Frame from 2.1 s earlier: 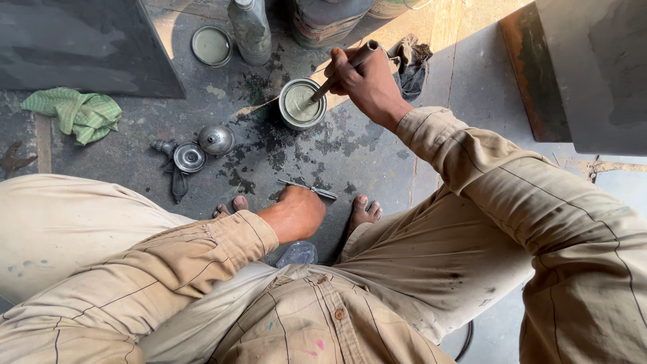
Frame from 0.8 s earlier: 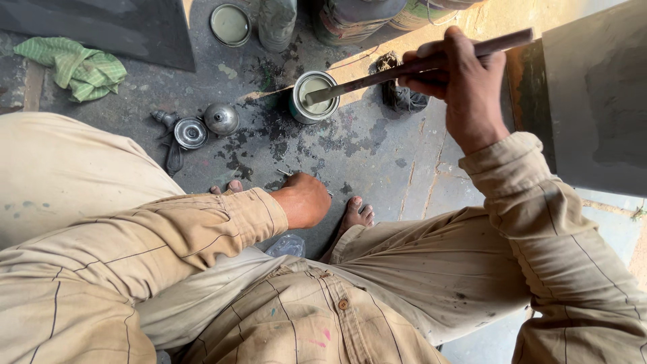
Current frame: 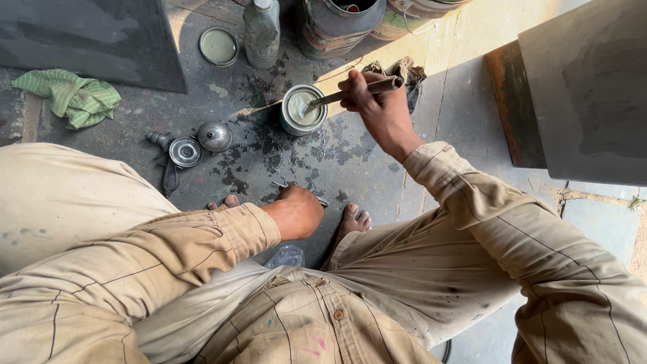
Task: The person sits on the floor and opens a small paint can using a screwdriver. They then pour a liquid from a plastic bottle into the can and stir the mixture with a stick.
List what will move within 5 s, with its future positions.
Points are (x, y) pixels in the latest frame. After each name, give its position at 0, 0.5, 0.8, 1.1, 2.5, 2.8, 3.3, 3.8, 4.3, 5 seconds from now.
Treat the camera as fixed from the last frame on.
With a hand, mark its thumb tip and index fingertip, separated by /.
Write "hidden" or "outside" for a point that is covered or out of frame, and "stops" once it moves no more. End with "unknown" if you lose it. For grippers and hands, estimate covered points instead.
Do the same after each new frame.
brown stirring stick: (355, 93) (355, 93) (359, 90) (359, 90) (357, 85) (358, 84) (359, 82) stops
left hand: (298, 225)/(299, 217) (299, 228)/(300, 219) (300, 228)/(301, 219) (304, 219)/(302, 216) (306, 137)/(292, 80) stops
right hand: (354, 75)/(344, 82) (353, 77)/(340, 84) (361, 71)/(346, 82) (362, 69)/(347, 84) (356, 65)/(341, 81) (359, 61)/(343, 79) (361, 61)/(344, 79) (362, 59)/(347, 77) (364, 59)/(351, 72) (367, 54)/(352, 69)

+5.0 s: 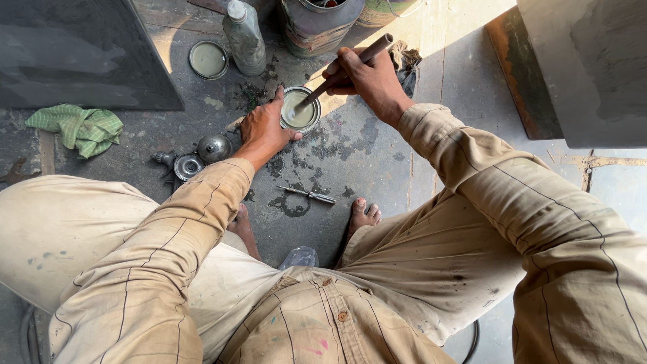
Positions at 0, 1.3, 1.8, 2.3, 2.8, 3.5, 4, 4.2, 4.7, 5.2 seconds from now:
brown stirring stick: (344, 73) (344, 82) (342, 82) (345, 69) (370, 51) (336, 77) (328, 86) (327, 90) (338, 87) (322, 84)
right hand: (345, 48)/(334, 65) (338, 55)/(332, 82) (335, 55)/(331, 82) (345, 30)/(342, 51) outside/(377, 24) (335, 39)/(331, 69) (320, 75)/(309, 88) (319, 76)/(309, 92) (331, 72)/(320, 92) (303, 72)/(307, 81)

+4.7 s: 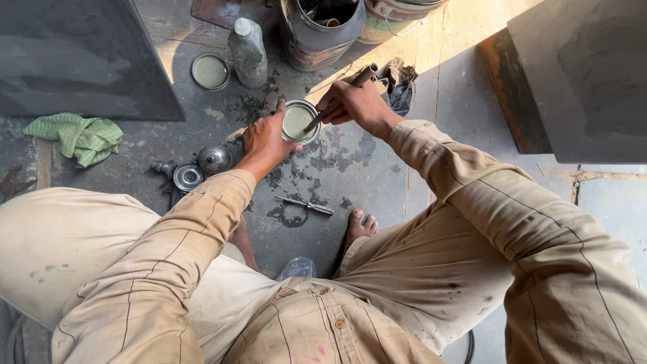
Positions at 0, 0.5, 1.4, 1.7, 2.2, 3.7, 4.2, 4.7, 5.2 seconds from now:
brown stirring stick: (339, 100) (324, 97) (322, 93) (339, 89) (362, 86) (347, 97) (347, 97) (350, 93) (338, 96)
right hand: (332, 86)/(322, 104) (306, 85)/(309, 93) (304, 77)/(315, 101) (330, 66)/(327, 94) (372, 55)/(357, 79) (344, 75)/(334, 94) (344, 83)/(335, 94) (352, 66)/(340, 85) (328, 77)/(323, 93)

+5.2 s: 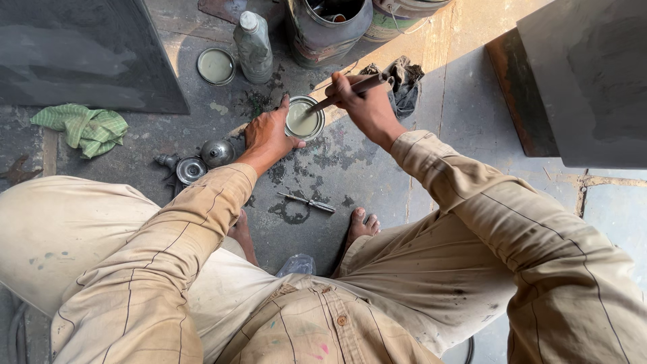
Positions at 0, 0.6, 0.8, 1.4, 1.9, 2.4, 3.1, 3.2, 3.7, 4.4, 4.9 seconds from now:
brown stirring stick: (345, 95) (348, 95) (355, 94) (347, 88) (350, 93) (351, 92) (353, 91) (356, 88) (377, 78) (351, 93) (320, 105)
right hand: (335, 76)/(330, 92) (341, 73)/(332, 94) (349, 73)/(340, 91) (340, 66)/(333, 83) (342, 73)/(332, 91) (346, 71)/(335, 90) (348, 70)/(341, 85) (356, 64)/(348, 78) (396, 40)/(382, 58) (348, 69)/(338, 82) (301, 94)/(317, 107)

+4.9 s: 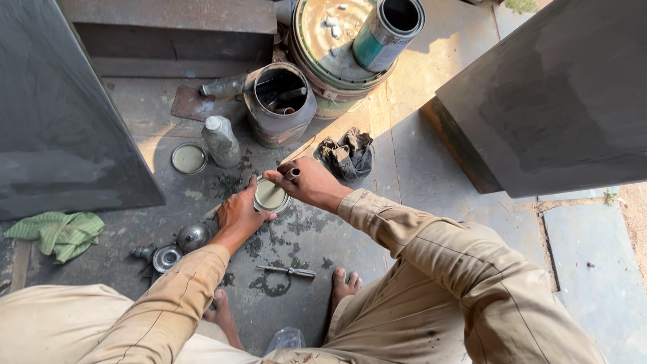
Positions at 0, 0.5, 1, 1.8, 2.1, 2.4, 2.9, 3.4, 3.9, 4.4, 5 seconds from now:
brown stirring stick: (284, 182) (299, 175) (283, 201) (303, 174) (306, 170) (306, 169) (311, 168) (313, 163) (325, 158) (288, 187) (290, 178)
right hand: (266, 177)/(283, 184) (285, 160)/(285, 180) (269, 197)/(272, 198) (289, 161)/(286, 174) (296, 152)/(292, 170) (294, 153)/(293, 172) (300, 149)/(299, 170) (316, 132)/(311, 155) (333, 128)/(325, 150) (272, 186)/(276, 187) (272, 166)/(283, 183)

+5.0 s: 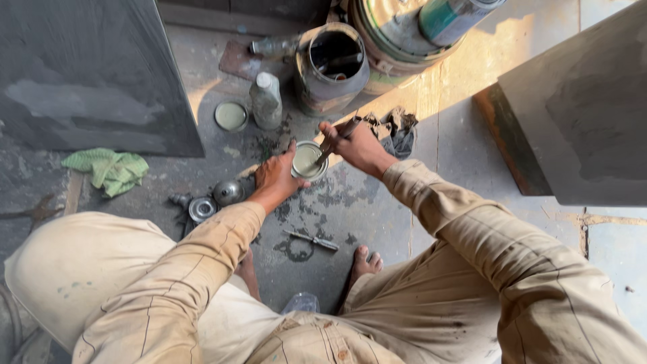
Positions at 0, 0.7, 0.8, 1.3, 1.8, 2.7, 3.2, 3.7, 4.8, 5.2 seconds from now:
brown stirring stick: (337, 142) (364, 137) (367, 137) (391, 130) (378, 142) (338, 130) (350, 128) stops
right hand: (322, 127)/(328, 146) (371, 109)/(361, 130) (378, 107)/(365, 129) (418, 95)/(396, 120) (384, 118)/(369, 135) (323, 129)/(334, 140) (337, 123)/(343, 132) (336, 124)/(341, 132) (333, 125)/(338, 136) (333, 127)/(339, 137)

